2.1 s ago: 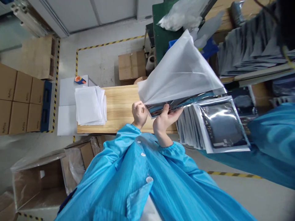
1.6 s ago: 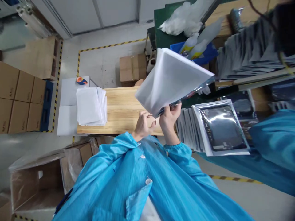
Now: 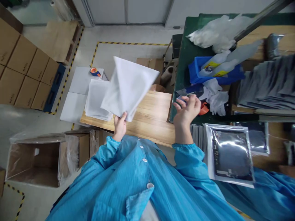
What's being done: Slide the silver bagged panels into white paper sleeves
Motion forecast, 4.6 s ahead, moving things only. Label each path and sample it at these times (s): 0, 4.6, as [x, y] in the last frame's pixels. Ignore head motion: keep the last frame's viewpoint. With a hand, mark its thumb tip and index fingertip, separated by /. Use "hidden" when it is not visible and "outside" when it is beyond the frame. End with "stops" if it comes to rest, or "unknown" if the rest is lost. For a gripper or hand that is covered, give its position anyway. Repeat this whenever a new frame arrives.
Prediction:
white paper sleeve: [129, 87] [97, 95]
stack of bagged panels and sleeves: [219, 152] [160, 121]
silver bagged panel: [230, 153] [162, 118]
left hand: [126, 110]/[122, 111] [150, 118]/[148, 118]
right hand: [189, 96]/[189, 98] [175, 120]/[176, 123]

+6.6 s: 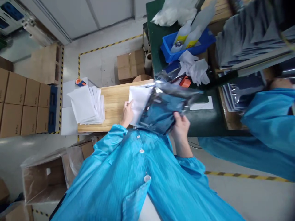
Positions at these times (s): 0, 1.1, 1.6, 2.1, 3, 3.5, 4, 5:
silver bagged panel: hidden [188, 128] [179, 112] [176, 112] [177, 113] [178, 114] [181, 113] [181, 112]
white paper sleeve: [140, 103] [144, 103] stops
left hand: [129, 108]/[135, 100] [147, 112]/[148, 117] [150, 127]/[146, 127] [149, 131]/[149, 131] [146, 130]/[146, 132] [148, 123]/[146, 121] [149, 119]/[152, 120] [152, 127]/[153, 121]

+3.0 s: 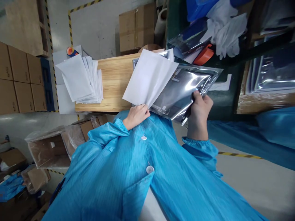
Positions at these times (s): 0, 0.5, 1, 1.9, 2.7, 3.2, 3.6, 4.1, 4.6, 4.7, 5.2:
silver bagged panel: [185, 92] [186, 93] [190, 91] [191, 91] [191, 89] [198, 86] [203, 88] [209, 92] [197, 82] [192, 78] [180, 80]
white paper sleeve: [149, 79] [148, 79] [150, 78] [150, 78] [151, 77] [152, 76] [146, 84] [143, 85] [156, 67] [174, 27] [169, 42]
left hand: [147, 111]/[146, 113] [149, 103]/[147, 101] [151, 99]/[154, 100] [154, 108]/[155, 102] [151, 111]/[153, 107] [162, 109]/[165, 102] [168, 78]/[160, 71] [168, 81]/[161, 75] [167, 75]/[134, 27] [119, 79]/[73, 75] [145, 89]/[143, 89]
right hand: [195, 91]/[193, 96] [198, 90]/[197, 93] [204, 86]/[203, 88] [205, 87]/[206, 88] [201, 88]/[200, 93] [197, 96]/[198, 95] unknown

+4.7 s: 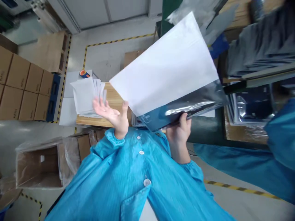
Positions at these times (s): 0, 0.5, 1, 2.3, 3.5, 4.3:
silver bagged panel: [182, 106] [173, 106] [147, 122] [166, 107] [204, 118] [185, 104]
white paper sleeve: [166, 71] [163, 79] [150, 99] hidden [158, 108] [163, 77]
left hand: [127, 101]/[92, 93] [145, 109]/[143, 109] [129, 111]/[126, 110] unknown
right hand: [185, 113]/[182, 110] [175, 112]/[173, 107] [185, 120]/[175, 120] [170, 125]/[167, 119] [185, 128]/[190, 128] [176, 106]/[179, 105]

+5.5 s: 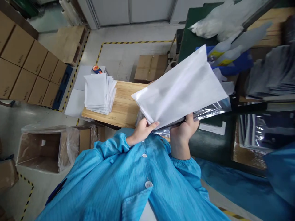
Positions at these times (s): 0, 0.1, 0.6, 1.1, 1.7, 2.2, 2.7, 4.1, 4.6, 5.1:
silver bagged panel: [198, 112] [204, 114] [202, 113] [185, 105] [180, 111] hidden hidden hidden hidden hidden
white paper sleeve: [182, 89] [189, 87] [167, 113] [156, 108] [175, 79] [175, 87] [164, 102] [127, 97] [126, 98] [126, 99]
left hand: [161, 123]/[156, 123] [163, 139]/[157, 134] [197, 103]/[191, 98] [179, 92]/[178, 94] [143, 96]/[118, 84] [144, 109]/[138, 103] [142, 80]/[132, 86] [129, 105]/[127, 106] unknown
right hand: [189, 109]/[190, 109] [195, 110]/[198, 111] [178, 119]/[182, 120] [164, 114]/[170, 116] [178, 99]/[180, 95] [179, 96]/[178, 96] [168, 110]/[171, 112] [163, 101]/[167, 97] [168, 106]/[172, 107] [178, 103]/[178, 107]

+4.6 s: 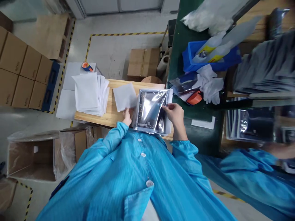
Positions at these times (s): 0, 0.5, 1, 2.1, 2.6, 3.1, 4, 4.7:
silver bagged panel: [151, 110] [156, 111] [157, 111] [182, 129] [191, 136] [187, 129] [181, 119] hidden
right hand: [163, 106]/[167, 106] [172, 104]/[173, 107] [166, 111]/[167, 112] [192, 129]/[194, 129] [198, 129]/[200, 129] unknown

